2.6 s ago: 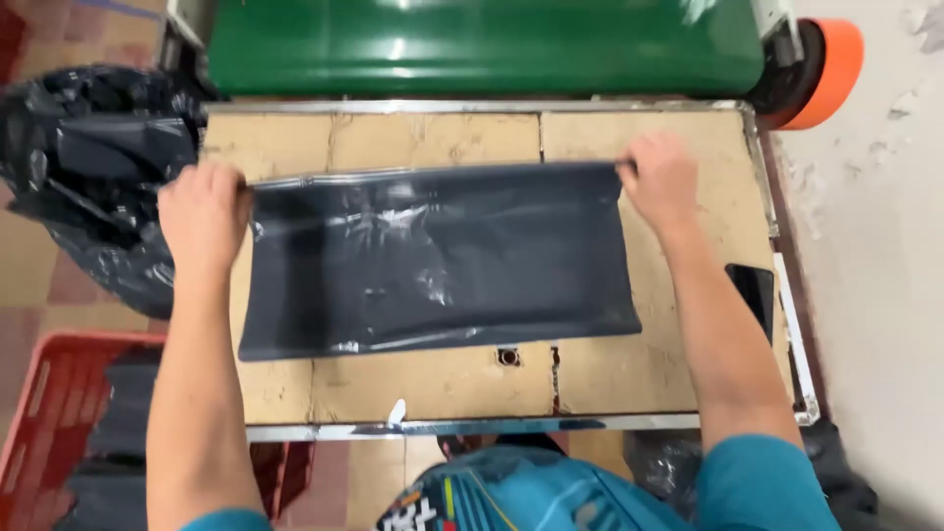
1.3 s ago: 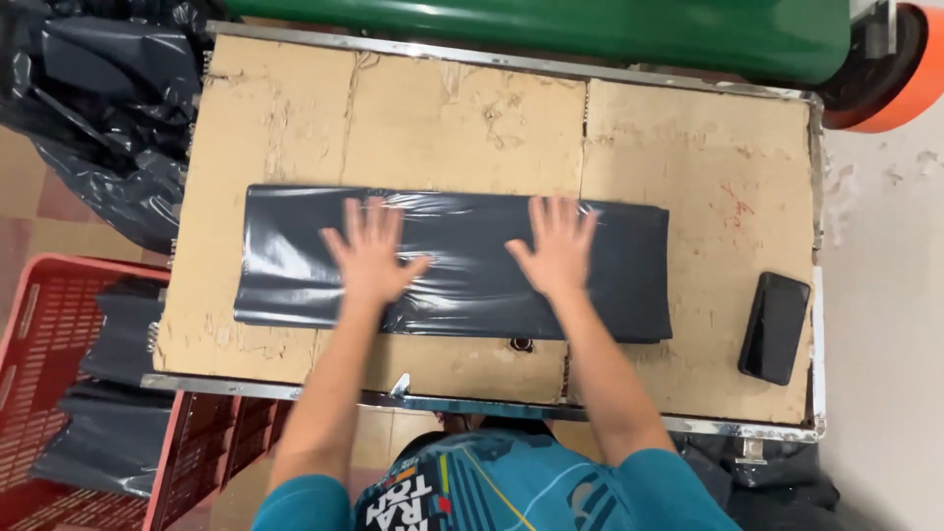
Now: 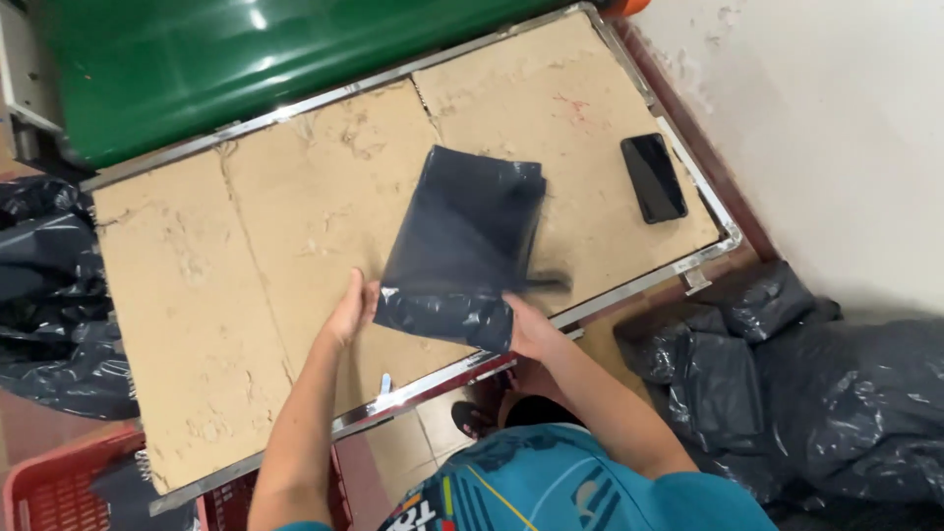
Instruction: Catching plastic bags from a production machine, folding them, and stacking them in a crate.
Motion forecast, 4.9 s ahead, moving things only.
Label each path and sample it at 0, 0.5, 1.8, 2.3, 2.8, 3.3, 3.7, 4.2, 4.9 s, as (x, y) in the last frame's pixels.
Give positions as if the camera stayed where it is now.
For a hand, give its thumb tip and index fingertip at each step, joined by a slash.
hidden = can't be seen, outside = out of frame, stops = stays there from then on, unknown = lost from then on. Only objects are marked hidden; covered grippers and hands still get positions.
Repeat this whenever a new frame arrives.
black plastic bag: (462, 248) (466, 249) outside outside (185, 489) (130, 512) stops
left hand: (357, 274)/(393, 289) (386, 282)/(381, 290) outside outside outside (182, 460)/(134, 464) (135, 473)/(112, 477) outside (361, 428)/(360, 426)
right hand: (499, 292)/(483, 304) (499, 310)/(496, 312) outside (152, 426)/(130, 408) (141, 425)/(128, 406) (145, 423)/(129, 406) (149, 424)/(139, 403) (230, 429)/(204, 409) (524, 256)/(532, 224)

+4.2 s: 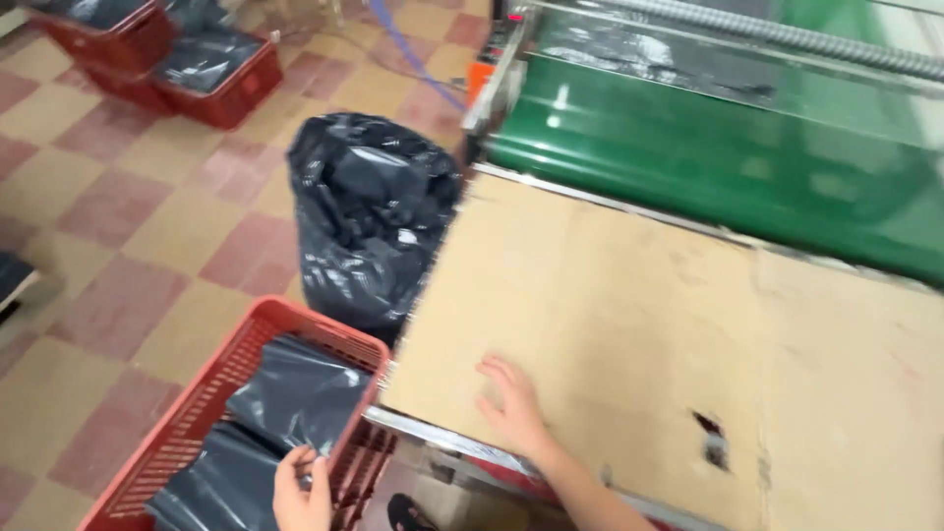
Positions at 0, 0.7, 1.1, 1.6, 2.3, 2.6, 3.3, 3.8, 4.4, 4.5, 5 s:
black plastic bag: (664, 44) (664, 44) (664, 44) (664, 44) (664, 44) (664, 44) (664, 44) (664, 44) (664, 44) (664, 44) (655, 166)
left hand: (320, 461)/(306, 447) (590, 490)/(582, 487) (585, 409)/(578, 403) (553, 366)/(533, 340) (593, 309)/(581, 321) (588, 310)/(575, 322) (590, 313)/(577, 324) (592, 311)/(580, 326) (628, 217)/(629, 227) (625, 206)/(628, 215) (652, 210)/(634, 232)
right hand: (481, 398)/(478, 368) (795, 462)/(818, 441) (800, 462)/(821, 443) (735, 394)/(774, 376) (733, 366)/(762, 351) (730, 368)/(759, 352) (730, 370)/(760, 353) (728, 371)/(757, 356) (722, 376)/(753, 357) (724, 377)/(758, 356) (767, 354)/(768, 354)

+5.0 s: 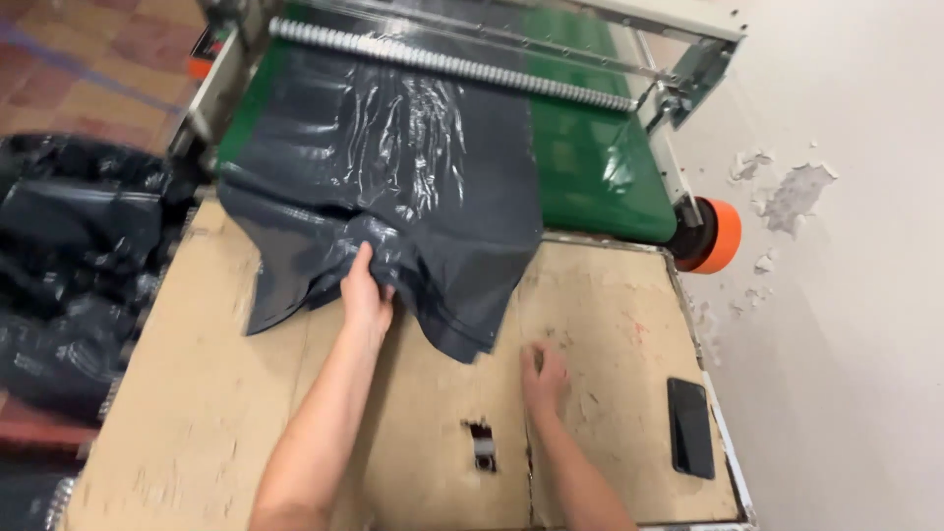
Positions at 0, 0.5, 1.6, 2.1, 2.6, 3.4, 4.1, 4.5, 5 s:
black plastic bag: (391, 177) (353, 454) (314, 485) outside hidden (418, 410) (421, 395) (379, 326) (374, 318)
left hand: (369, 234)/(369, 255) outside outside outside outside outside (401, 395)/(400, 365) (396, 365)/(396, 332) (399, 305)/(390, 273)
right hand: (526, 348)/(532, 345) (554, 435)/(553, 430) (540, 505)/(535, 493) outside outside (587, 493)/(597, 499) (400, 468)/(402, 426) (503, 270)/(518, 254) (520, 254)/(546, 248)

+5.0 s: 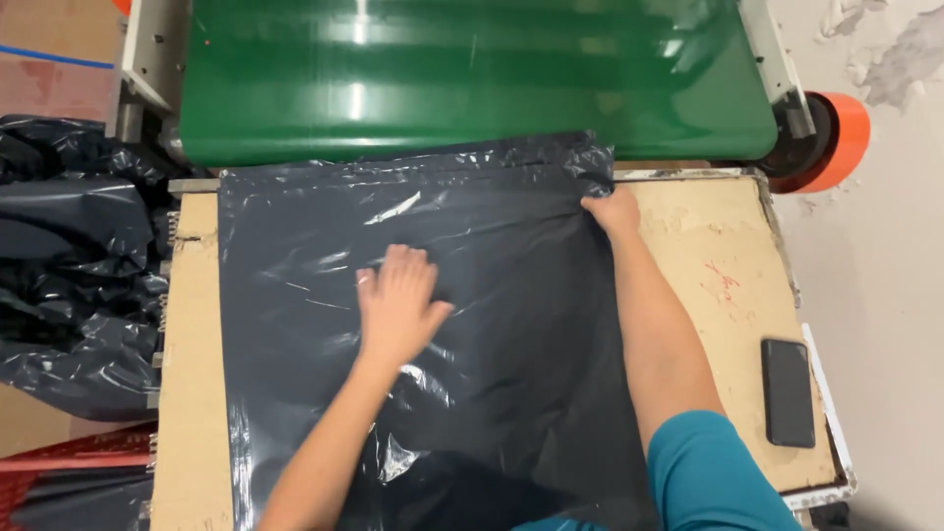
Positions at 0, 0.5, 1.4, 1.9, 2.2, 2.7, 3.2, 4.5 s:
black plastic bag: (428, 339) (442, 377) (460, 417) (475, 425) (464, 420) (484, 431) (479, 425) (548, 416)
left hand: (450, 304)/(434, 266) (306, 259)/(368, 256) (297, 313)/(289, 301) (266, 444)/(254, 435) (296, 525)/(299, 522) (481, 462)/(477, 423) (422, 424)/(403, 383) (443, 407)/(442, 420)
right hand: (581, 200)/(611, 186) (627, 257)/(635, 241) (588, 275)/(591, 263) (690, 384)/(690, 390) (646, 441)/(647, 457) (452, 506)/(457, 439) (510, 399)/(533, 353) (541, 501)/(525, 485)

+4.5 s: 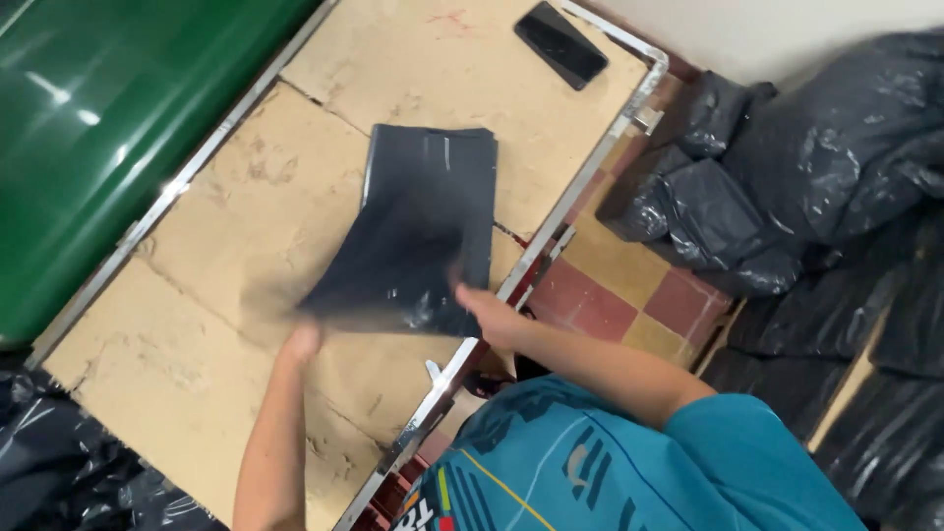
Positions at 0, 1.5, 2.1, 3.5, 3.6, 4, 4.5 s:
black plastic bag: (417, 236) (441, 233) (402, 308) outside outside outside outside
left hand: (336, 299)/(355, 309) (377, 203)/(358, 213) (357, 379)/(347, 378) outside outside outside outside
right hand: (461, 288)/(463, 293) (483, 207)/(496, 199) (413, 233)/(393, 216) outside outside outside outside

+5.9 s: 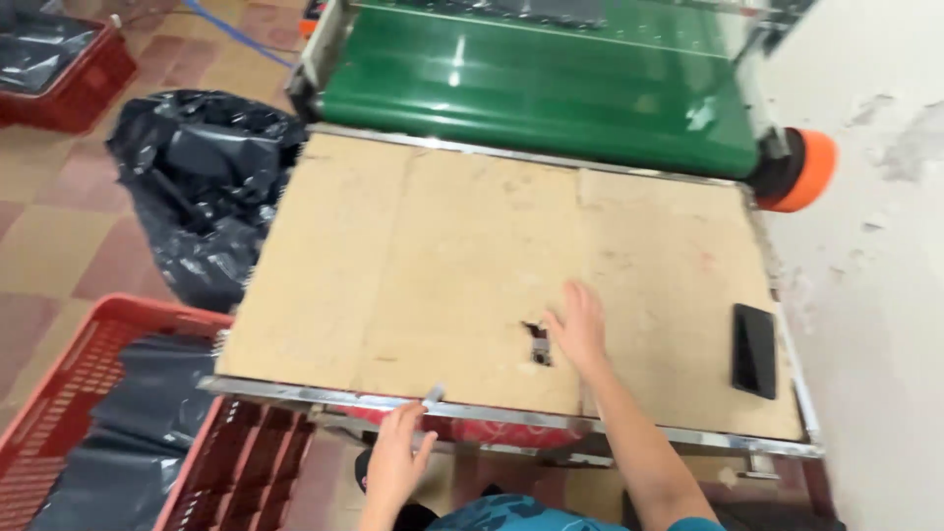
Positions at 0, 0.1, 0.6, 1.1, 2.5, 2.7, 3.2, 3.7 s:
left hand: (433, 433)/(425, 409) (454, 417)/(445, 392) (469, 357)/(463, 338) (404, 292)/(384, 275) (387, 274)/(379, 291) (387, 274)/(379, 291) (386, 273)/(379, 291) (459, 189)/(456, 195)
right hand: (547, 312)/(567, 284) (573, 315)/(602, 290) (584, 322)/(608, 297) (580, 305)/(608, 301) (558, 290)/(584, 273) stops

